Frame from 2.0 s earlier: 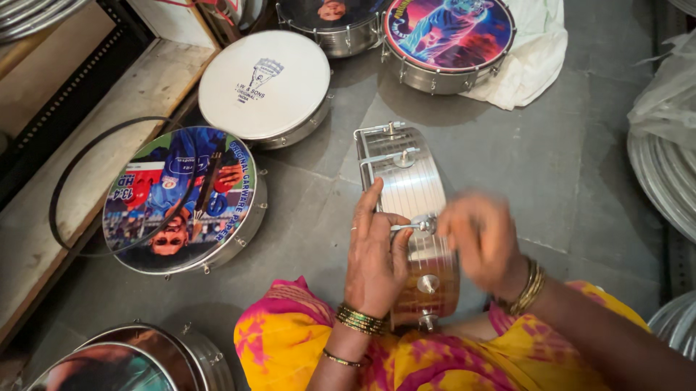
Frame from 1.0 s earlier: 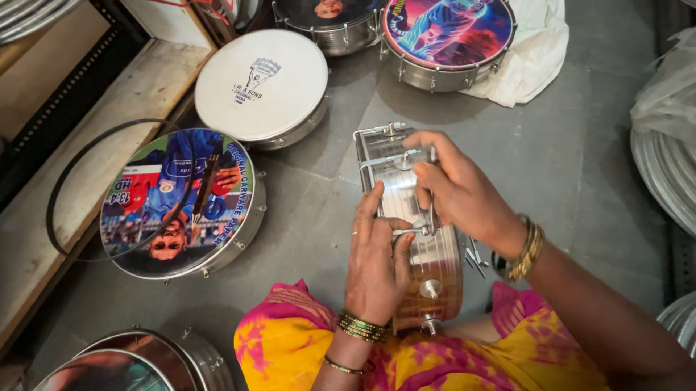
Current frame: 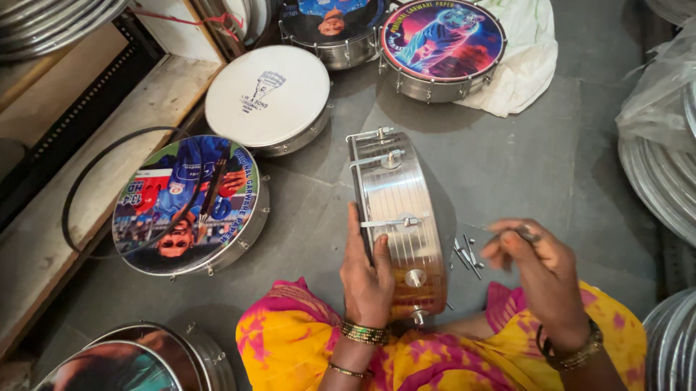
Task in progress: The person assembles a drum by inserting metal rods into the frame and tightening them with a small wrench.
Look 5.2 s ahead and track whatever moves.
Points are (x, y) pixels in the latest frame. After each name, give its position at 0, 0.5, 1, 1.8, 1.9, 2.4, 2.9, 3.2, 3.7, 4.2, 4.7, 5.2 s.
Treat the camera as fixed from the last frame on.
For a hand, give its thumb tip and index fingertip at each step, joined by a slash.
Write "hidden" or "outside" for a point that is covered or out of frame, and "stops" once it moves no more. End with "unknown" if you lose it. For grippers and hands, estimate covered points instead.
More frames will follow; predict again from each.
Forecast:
small steel wrench: (522, 234) (440, 229) (441, 232) (436, 238) (439, 245) (432, 250) (437, 243) (437, 238) (429, 274) (439, 273) (451, 261) (459, 234)
hooked metal tension rod: (386, 223) (387, 223) (383, 228) (381, 226) (381, 227) (383, 225) (390, 227) (395, 225) (399, 224) (402, 223) (406, 222) (413, 223)
left hand: (381, 236)/(351, 205) (381, 232)/(365, 204) (364, 239)/(350, 218) (357, 235)/(347, 213) (357, 235)/(348, 212) (360, 234)/(357, 222) (375, 236)/(376, 220) (387, 226)/(382, 205) (399, 171)/(383, 148) (393, 170)/(379, 150) (382, 168)/(381, 153) (401, 234)/(396, 220)
right hand: (504, 233)/(488, 226) (420, 228)/(420, 213) (417, 230)/(415, 216) (417, 236)/(414, 223) (423, 237)/(417, 214) (425, 255)/(411, 213) (427, 244)/(416, 211) (425, 240)/(420, 216) (423, 260)/(414, 239) (436, 272)/(420, 221) (433, 250)/(429, 208) (439, 230)/(439, 204)

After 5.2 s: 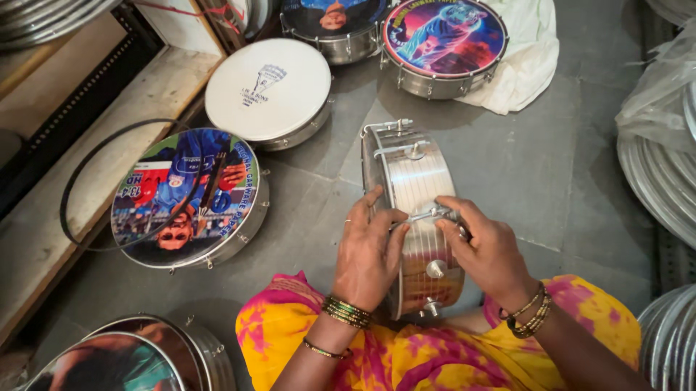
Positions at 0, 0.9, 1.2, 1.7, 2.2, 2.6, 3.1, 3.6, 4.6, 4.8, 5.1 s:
steel drum shell with lugs: (414, 219) (413, 215) (413, 218) (413, 220) (414, 221) (414, 222) (415, 222) (424, 220) (460, 171) (463, 168) (456, 176)
small steel wrench: (461, 229) (468, 221) (462, 230) (460, 227) (459, 228) (465, 227) (459, 231) (491, 217) (444, 157) (448, 153) (460, 167)
hooked metal tension rod: (415, 217) (408, 214) (405, 215) (407, 215) (408, 216) (409, 216) (408, 217) (394, 212) (426, 165) (435, 166) (469, 121)
left hand: (404, 228)/(399, 214) (395, 219)/(386, 210) (394, 218)/(383, 210) (396, 220)/(387, 211) (398, 219)/(388, 212) (398, 221)/(387, 212) (398, 221)/(388, 213) (382, 220)/(373, 213) (428, 164)/(416, 163) (447, 178)/(418, 149) (426, 168)/(419, 156)
right hand: (441, 225)/(442, 198) (444, 219)/(437, 204) (441, 229)/(441, 202) (438, 224)/(438, 205) (442, 222)/(446, 201) (444, 225)/(444, 203) (441, 224)/(448, 207) (470, 222)/(468, 216) (442, 137)/(442, 133) (445, 127)/(447, 123) (459, 121)/(455, 119)

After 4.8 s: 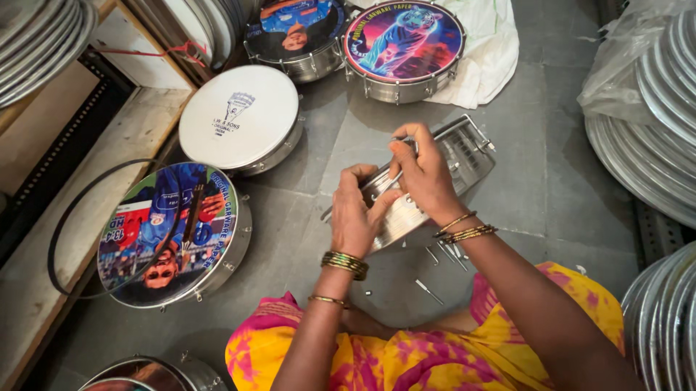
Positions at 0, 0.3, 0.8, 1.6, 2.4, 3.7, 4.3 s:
steel drum shell with lugs: (416, 181) (414, 188) (395, 183) (358, 186) (360, 200) (365, 207) (372, 234)
small steel wrench: (400, 168) (412, 181) (477, 272) (418, 296) (450, 188) (430, 164) hidden
hooked metal tension rod: (389, 182) (414, 137) (447, 251) hidden hidden hidden hidden
left hand: (400, 194)/(370, 169) (382, 186)/(374, 174) (346, 188)/(340, 182) (319, 208)/(309, 202) (318, 236)/(309, 231) (346, 140)/(341, 126) (330, 150)/(312, 147)
right hand: (392, 145)/(395, 140) (403, 138)/(400, 136) (446, 251)/(450, 251) (363, 311)/(357, 300) (437, 191)/(437, 194) (419, 156)/(413, 149) (414, 258)/(400, 266)

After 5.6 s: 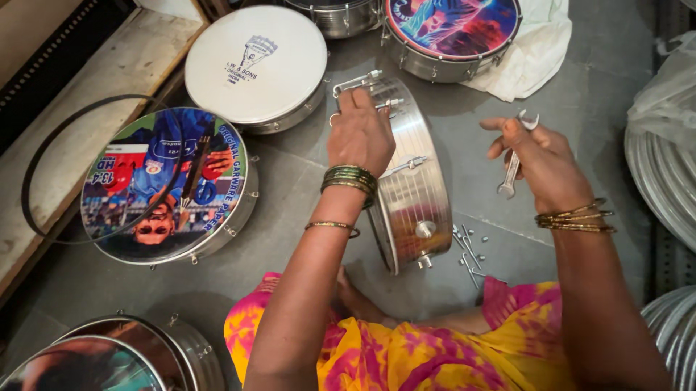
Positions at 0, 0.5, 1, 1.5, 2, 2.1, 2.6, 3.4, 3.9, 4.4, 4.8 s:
steel drum shell with lugs: (402, 176) (409, 175) (419, 178) (420, 178) (420, 174) (416, 173) (409, 168) (418, 171) stops
small steel wrench: (517, 155) (489, 140) (493, 144) (487, 136) (457, 133) (452, 121) (502, 188) (446, 114) (447, 211) (457, 117) (454, 119)
left hand: (387, 113)/(364, 104) (400, 109)/(377, 101) (422, 114)/(399, 100) (421, 116)/(410, 102) (418, 106)/(409, 100) (412, 99)/(401, 95) (401, 100)/(394, 92) (414, 102)/(409, 94) (425, 101)/(418, 94) stops
right hand: (509, 123)/(486, 127) (490, 118)/(464, 129) (510, 110)/(479, 121) (489, 107)/(500, 81) (454, 94)/(466, 72) (450, 96)/(459, 74) (481, 170)/(497, 162) (438, 91)/(431, 84) (455, 216)/(454, 222) (455, 83)/(445, 74) (449, 85)/(439, 79)

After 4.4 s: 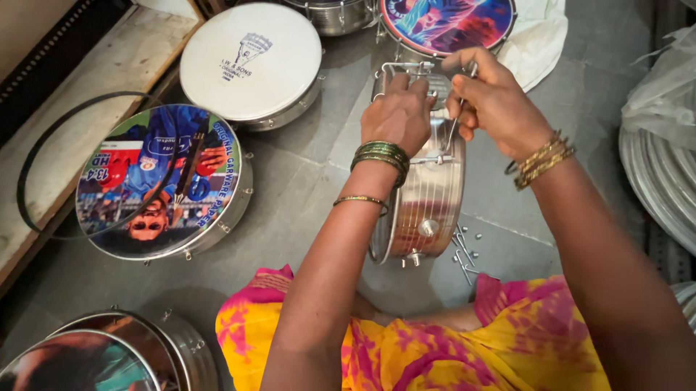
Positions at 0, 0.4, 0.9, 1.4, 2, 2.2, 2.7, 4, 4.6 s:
steel drum shell with lugs: (421, 167) (422, 167) (423, 168) (421, 167) (416, 165) (413, 165) stops
small steel wrench: (458, 112) (455, 114) (455, 114) (456, 114) (441, 179) (478, 120) (444, 99) (467, 130) (431, 116)
left hand: (430, 99)/(424, 93) (428, 97)/(420, 92) (429, 95)/(422, 88) (428, 101)/(420, 96) (419, 92)/(412, 85) (416, 92)/(407, 86) (410, 94)/(400, 85) stops
right hand: (456, 78)/(446, 69) (450, 80)/(440, 74) (467, 202)/(468, 208) (450, 80)/(441, 79) (431, 213)/(437, 206) (503, 94)/(502, 81) (436, 57)/(427, 59) (490, 107)/(489, 92) (425, 72)/(420, 64)

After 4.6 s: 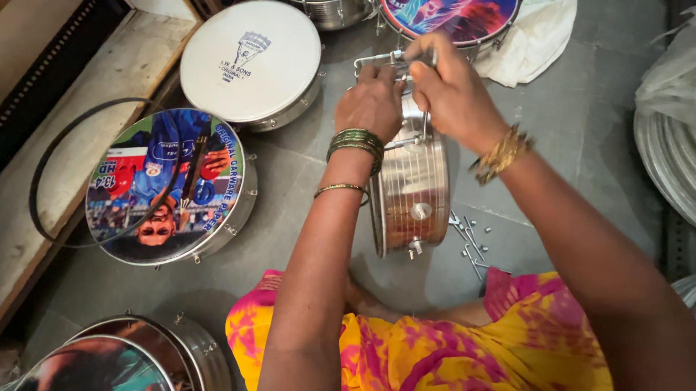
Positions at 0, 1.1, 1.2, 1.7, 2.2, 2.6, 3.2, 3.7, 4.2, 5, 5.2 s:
steel drum shell with lugs: (407, 157) (408, 158) (407, 159) (405, 158) (411, 162) (409, 159) (417, 158) (416, 159) (413, 164) (409, 180) (410, 179)
small steel wrench: (426, 109) (428, 100) (431, 112) (485, 106) (437, 106) (453, 223) (452, 99) (450, 112) (551, 159) (451, 270) (445, 234)
left hand: (401, 85)/(393, 75) (405, 87)/(397, 79) (405, 89)/(398, 79) (398, 87)/(389, 83) (409, 92)/(400, 84) (410, 89)/(401, 84) (419, 89)/(411, 82) (419, 88)/(411, 81) (417, 97)/(408, 90) (408, 135)/(402, 110) (411, 134)/(402, 109)
right hand: (418, 63)/(413, 56) (416, 61)/(409, 62) (426, 72)/(421, 66) (488, 103)/(492, 72) (428, 76)/(426, 62) (439, 207)/(430, 206) (447, 68)/(442, 59) (448, 84)/(445, 75) (520, 152)/(507, 155) (443, 259)/(424, 223) (441, 229)/(436, 181)

